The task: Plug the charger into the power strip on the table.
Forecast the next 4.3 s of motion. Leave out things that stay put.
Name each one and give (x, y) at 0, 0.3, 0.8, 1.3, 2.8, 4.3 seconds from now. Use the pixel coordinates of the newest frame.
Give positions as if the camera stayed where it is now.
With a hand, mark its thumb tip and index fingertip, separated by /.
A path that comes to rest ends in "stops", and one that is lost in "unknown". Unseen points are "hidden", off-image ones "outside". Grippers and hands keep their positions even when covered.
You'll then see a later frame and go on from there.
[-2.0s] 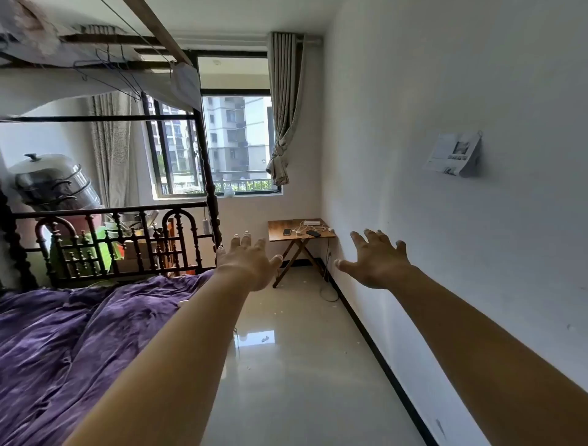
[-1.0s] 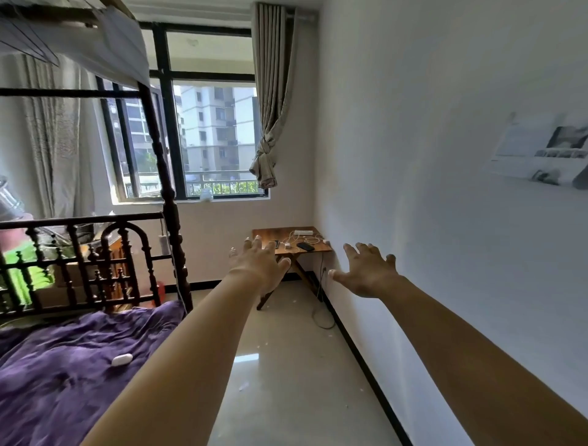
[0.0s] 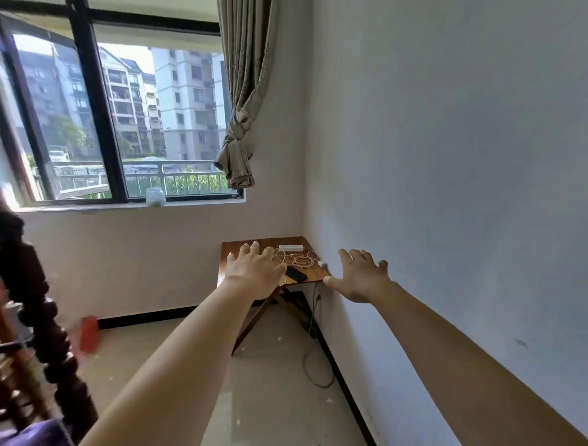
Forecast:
white charger adapter: (322, 265) (322, 265) (322, 265) (322, 265) hidden (296, 242)
left hand: (282, 263)/(270, 244) (277, 232)/(268, 221) (284, 209)/(280, 205) (299, 204)/(294, 201) (299, 258)/(299, 257) (289, 249)/(290, 244)
right hand: (325, 274)/(341, 246) (308, 241)/(320, 223) (302, 216)/(311, 205) (311, 208)/(318, 200) (316, 262)/(318, 260) (294, 239)/(298, 241)

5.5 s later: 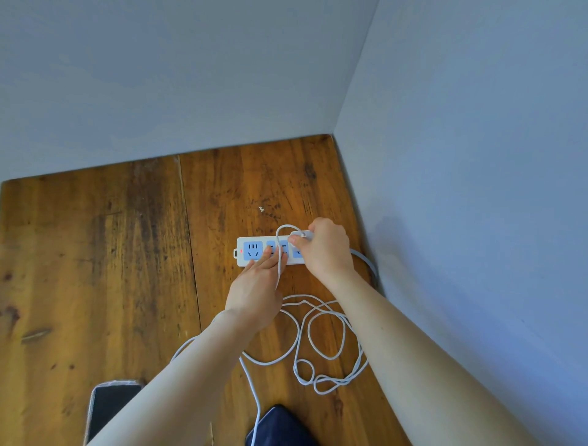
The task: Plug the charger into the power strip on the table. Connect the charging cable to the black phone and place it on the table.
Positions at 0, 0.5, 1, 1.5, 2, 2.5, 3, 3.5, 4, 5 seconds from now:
white charging cable: (326, 342) (326, 344) (330, 347) (341, 343) (334, 367) (351, 392) outside outside outside outside
black phone: (280, 429) (280, 429) (280, 429) (280, 429) (280, 429) (280, 429) (281, 398) (275, 391) (317, 413) (317, 390)
left hand: (274, 286)/(282, 241) (283, 289)/(285, 244) (288, 259)/(281, 245) (288, 258)/(279, 241) (291, 265)/(284, 244) (329, 403)/(316, 362) outside outside outside outside
right hand: (291, 232)/(306, 228) (292, 230)/(309, 230) (332, 260)/(335, 250) (284, 319)/(273, 296) (316, 309)/(313, 303) (394, 367)/(373, 357) outside outside outside outside

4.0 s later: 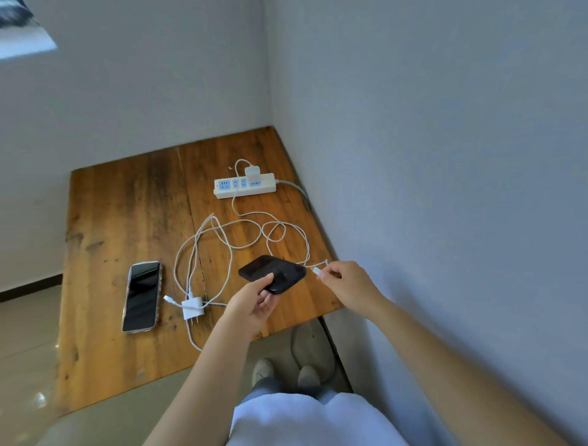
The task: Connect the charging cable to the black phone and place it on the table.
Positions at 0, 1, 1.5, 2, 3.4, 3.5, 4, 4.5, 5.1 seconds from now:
white charging cable: (285, 237) (279, 227) (284, 226) (284, 272) (285, 271) (286, 271) (286, 271) (287, 268) (312, 252)
black phone: (272, 273) (264, 244) (267, 240) (273, 232) (273, 229) (273, 230) (274, 230) (271, 229) (288, 247)
left hand: (277, 278)/(274, 283) (268, 252)/(260, 253) (272, 250)/(267, 251) (262, 241)/(267, 240) (262, 239)/(265, 237) (261, 238)/(265, 237) (262, 239)/(267, 237) (261, 239)/(266, 236) (281, 248)/(280, 246)
right hand: (320, 271)/(318, 284) (289, 253)/(291, 272) (294, 253)/(292, 269) (295, 259)/(290, 271) (294, 259)/(290, 269) (295, 259)/(290, 268) (295, 261)/(290, 268) (292, 262)/(290, 268) (322, 280)/(319, 280)

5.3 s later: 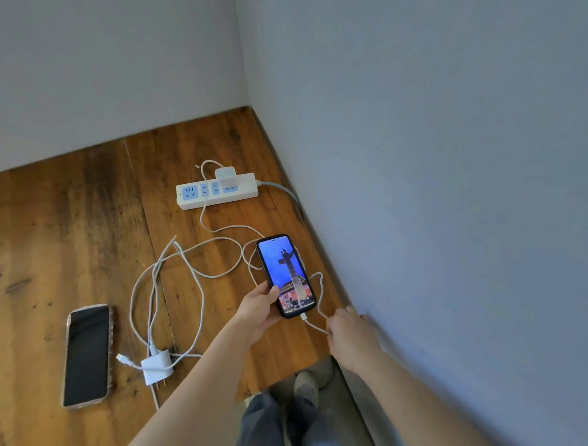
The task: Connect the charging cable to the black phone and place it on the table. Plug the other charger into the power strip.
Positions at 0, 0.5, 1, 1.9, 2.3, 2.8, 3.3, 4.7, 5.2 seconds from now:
white charging cable: (317, 280) (246, 257) stops
white charger adapter: (157, 367) (157, 367) (157, 367) (152, 343) (119, 232) (175, 174) (182, 174) (169, 188) (174, 189)
white charging cable: (172, 290) (172, 290) (172, 290) (171, 291) (166, 317) (210, 262) (215, 258) (191, 297) (186, 299)
left hand: (279, 288)/(276, 281) (271, 296)/(261, 288) (127, 384)/(130, 367) (145, 396)/(144, 364) (130, 297)/(135, 282) (183, 227)/(178, 191) (185, 230)/(182, 195) (144, 244)/(143, 218) (63, 385)/(57, 361)
right hand: (326, 328)/(323, 323) (305, 325)/(305, 313) (184, 353)/(183, 349) (161, 350)/(164, 331) (128, 228)/(132, 246) (176, 162)/(187, 170) (183, 164)/(189, 166) (154, 194)/(161, 188) (142, 351)/(149, 338)

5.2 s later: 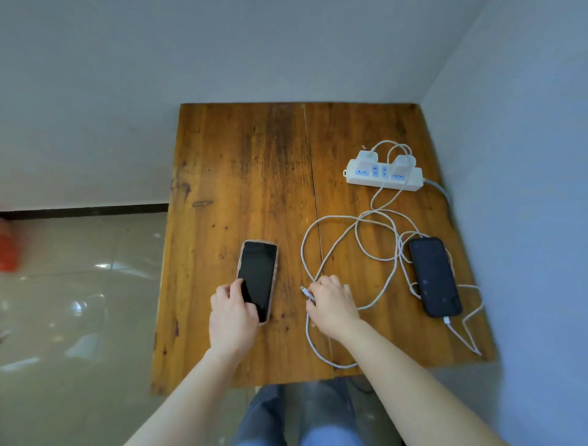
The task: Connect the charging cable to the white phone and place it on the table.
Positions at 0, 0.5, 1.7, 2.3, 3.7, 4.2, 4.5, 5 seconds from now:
white charging cable: (349, 262) (348, 268) (355, 377) (360, 366) (364, 359) stops
phone in white case: (257, 279) (257, 277) (307, 239) (322, 236) (331, 232) stops
left hand: (245, 298)/(237, 277) (273, 300)/(231, 278) (311, 256)/(300, 257) (326, 253)/(314, 256) (319, 257)/(324, 252) stops
right hand: (310, 294)/(309, 285) (313, 305)/(314, 304) (361, 290)/(352, 317) (370, 284)/(360, 301) (370, 300)/(358, 314) stops

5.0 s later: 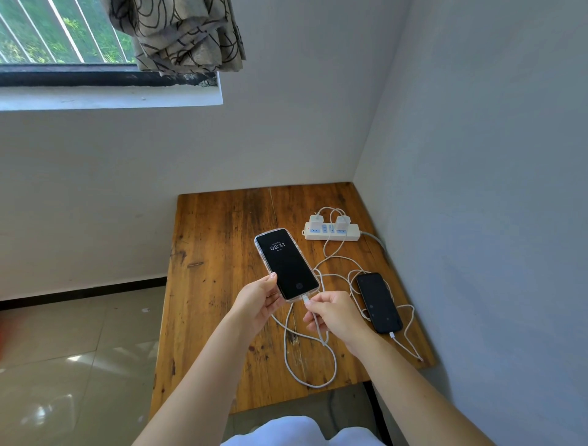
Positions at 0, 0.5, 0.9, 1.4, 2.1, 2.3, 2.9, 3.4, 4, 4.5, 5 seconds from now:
white charging cable: (307, 336) (306, 336) (306, 335) (306, 335) (306, 335) (305, 334) (301, 333) (294, 334) stops
phone in white case: (286, 264) (286, 267) (286, 267) (286, 267) (280, 267) (278, 266) (272, 269) (265, 272) (268, 267) (270, 268) (263, 270)
left hand: (277, 277)/(281, 275) (276, 279)/(281, 278) (276, 280)/(282, 277) (277, 279)/(282, 277) (272, 283)/(277, 279) (271, 281)/(276, 280) (263, 284)/(269, 282) (257, 287)/(264, 285) (260, 283)/(266, 282) (262, 284)/(270, 282) (255, 286)/(263, 283)
right hand: (307, 300)/(303, 310) (307, 303)/(302, 312) (306, 303)/(302, 312) (307, 302)/(302, 311) (302, 301)/(297, 309) (299, 298)/(294, 308) (290, 302)/(286, 313) (283, 304)/(279, 321) (287, 301)/(286, 320) (290, 299)/(287, 318) (285, 301)/(280, 321)

